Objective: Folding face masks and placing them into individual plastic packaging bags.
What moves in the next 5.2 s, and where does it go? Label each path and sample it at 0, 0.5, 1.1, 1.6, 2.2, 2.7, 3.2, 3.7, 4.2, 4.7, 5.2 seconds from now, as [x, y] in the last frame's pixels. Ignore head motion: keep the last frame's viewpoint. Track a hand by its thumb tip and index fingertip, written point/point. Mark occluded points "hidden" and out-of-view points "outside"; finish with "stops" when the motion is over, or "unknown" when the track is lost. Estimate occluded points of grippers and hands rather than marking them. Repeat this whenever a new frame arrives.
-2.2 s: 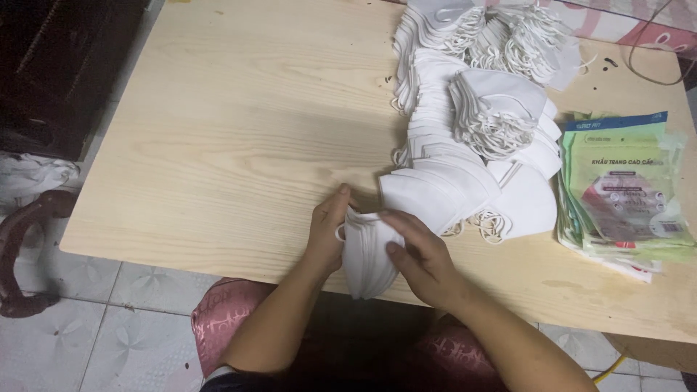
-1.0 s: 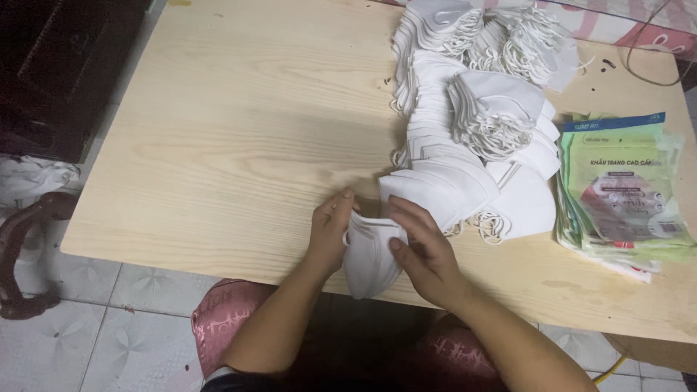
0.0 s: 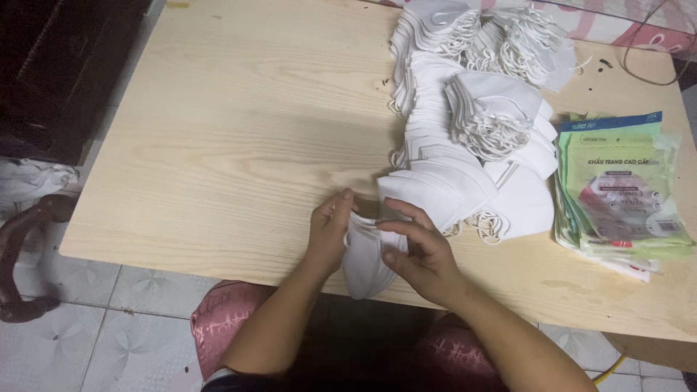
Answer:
stack of folded white masks: [368, 256] [370, 253] [387, 201] [321, 211] [314, 206] [315, 203] [306, 185] [311, 186] [315, 188] [316, 192] [286, 193]
light green plastic mask bag: [621, 189] [621, 189] [621, 189] [621, 189] [621, 189] [621, 189] [621, 189] [621, 189] [627, 180] [628, 183] [663, 188]
left hand: [347, 189]/[356, 214] [349, 187]/[354, 210] [364, 231]/[361, 194] [324, 228]/[308, 182] [315, 212]/[298, 185] [309, 218]/[294, 194] [322, 193]/[305, 186] [321, 202]/[305, 182] [324, 204]/[311, 187] [325, 203]/[308, 188] [298, 210]/[284, 192]
right hand: [386, 251]/[381, 226] [381, 250]/[381, 202] [420, 225]/[436, 196] [347, 222]/[354, 173] [319, 221]/[341, 174] [317, 225]/[346, 176] [591, 222]/[595, 203] [583, 242]/[597, 194] [621, 237]/[617, 228] [632, 236]/[627, 229] [662, 211]/[670, 188]

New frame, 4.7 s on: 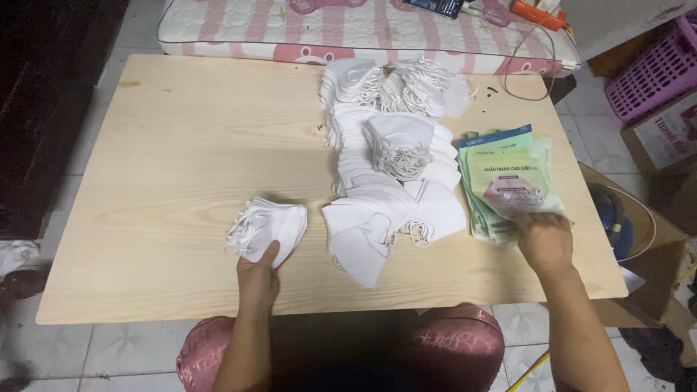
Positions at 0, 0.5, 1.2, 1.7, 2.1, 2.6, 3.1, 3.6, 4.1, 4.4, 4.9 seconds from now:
stack of folded white masks: [269, 231] [241, 236] [117, 298] [305, 300] [334, 243] [275, 244] [276, 255] [272, 264] [275, 265] [271, 264] [247, 257]
light green plastic mask bag: [514, 184] [510, 189] [206, 254] [207, 258] [202, 255] [200, 256] [201, 248] [206, 249] [195, 247] [193, 250] [238, 249]
left hand: [278, 239]/[262, 228] [253, 249]/[240, 235] [142, 312]/[108, 298] [299, 310]/[287, 278] [260, 265]/[237, 251] [244, 265]/[240, 264] [239, 260]/[237, 260] [242, 262]/[241, 264] [246, 267]/[245, 262] [244, 266]/[244, 259] [276, 276]/[273, 268]
right hand: [525, 224]/[521, 220] [512, 206]/[514, 189] [224, 227]/[229, 207] [308, 305]/[293, 269] [336, 254]/[334, 238] [282, 252]/[278, 236] [279, 261]/[279, 253] [273, 270]/[277, 251] [276, 262]/[279, 257] stops

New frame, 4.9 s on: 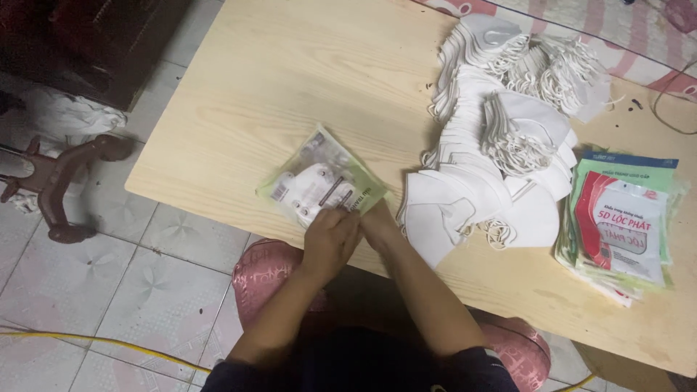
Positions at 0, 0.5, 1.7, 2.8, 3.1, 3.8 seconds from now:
stack of folded white masks: [320, 193] [310, 198] [320, 197] [339, 208] [395, 255] [327, 244]
light green plastic mask bag: [323, 183] [327, 203] [332, 197] [334, 209] [367, 231] [331, 220]
left hand: [360, 223]/[360, 214] [344, 215]/[346, 204] [351, 252]/[350, 213] [339, 244]/[344, 225] [315, 243]/[319, 226] [290, 174]/[298, 174]
right hand: [348, 206]/[345, 202] [343, 212]/[336, 194] [362, 263]/[352, 246] [348, 229]/[339, 227] [372, 240]/[396, 182] [364, 211]/[360, 196]

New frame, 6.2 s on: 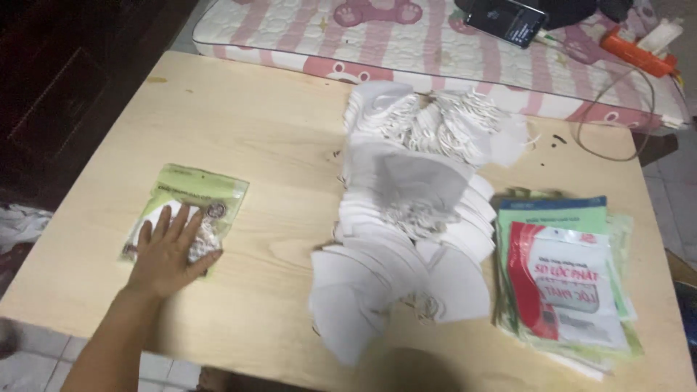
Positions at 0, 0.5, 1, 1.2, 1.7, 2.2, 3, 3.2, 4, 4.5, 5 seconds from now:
stack of folded white masks: [174, 226] [199, 163] stops
light green plastic mask bag: [187, 218] [206, 157] stops
white face mask: [348, 321] [348, 321] [348, 321] [361, 243] [379, 234] [372, 234] [328, 216] [350, 235] [371, 245] hidden hidden
white face mask: hidden hidden hidden hidden hidden [382, 197] [382, 197] [390, 199] [424, 261] [409, 255] [408, 254]
left hand: [220, 251]/[200, 210] [303, 204]/[300, 181] [336, 225]/[332, 210] [340, 222]/[338, 200] [346, 213]/[344, 199] [350, 216]/[350, 205] [296, 203]/[306, 189] [325, 210]/[337, 200] [369, 226]/[380, 225] [373, 230]/[385, 232] [373, 231]/[386, 228]

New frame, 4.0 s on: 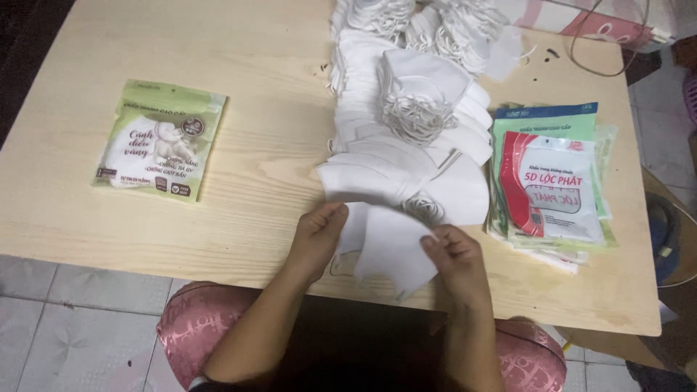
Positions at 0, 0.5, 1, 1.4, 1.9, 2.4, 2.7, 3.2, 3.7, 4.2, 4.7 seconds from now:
white face mask: [351, 229] hidden hidden hidden [383, 247] [379, 245] [376, 244] hidden hidden hidden hidden
white face mask: [394, 248] [375, 243] [374, 242] [373, 242] hidden hidden hidden hidden hidden hidden hidden
white face mask: [460, 194] [460, 194] [460, 194] [460, 194] [460, 194] [474, 188] [431, 268] [394, 256] [395, 256] [389, 242] [387, 241]
left hand: [344, 210]/[356, 208] [346, 214]/[360, 215] [347, 215]/[361, 212] [350, 215]/[363, 214] [354, 221]/[363, 220] [357, 217]/[368, 217] [362, 221]/[371, 220] [368, 224]/[379, 222] [371, 227]/[382, 223] [362, 226]/[370, 220] [360, 222]/[365, 217]
right hand: [430, 238]/[430, 237] [413, 237]/[412, 241] [407, 236]/[408, 241] [406, 238]/[406, 242] [461, 182]/[480, 164] [509, 186]/[512, 186] [444, 244]/[444, 236] [402, 237]/[401, 234] [398, 237]/[396, 234] [435, 200]/[442, 195] [463, 177]/[473, 174]

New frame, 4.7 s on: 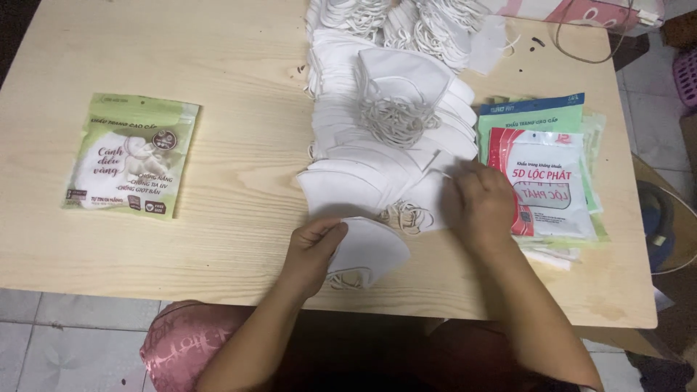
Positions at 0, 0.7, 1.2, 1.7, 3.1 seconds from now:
white face mask: [449, 191] [378, 253] [382, 259] [379, 256] [363, 249]
left hand: [342, 230]/[346, 224] [351, 236]/[360, 232] [359, 238]/[368, 229] [363, 241]/[367, 232] [345, 228]/[348, 225]
right hand: [445, 178]/[456, 174] [386, 247]/[387, 243] [381, 246]/[383, 243] [390, 232]/[390, 227] [438, 195]/[448, 189]

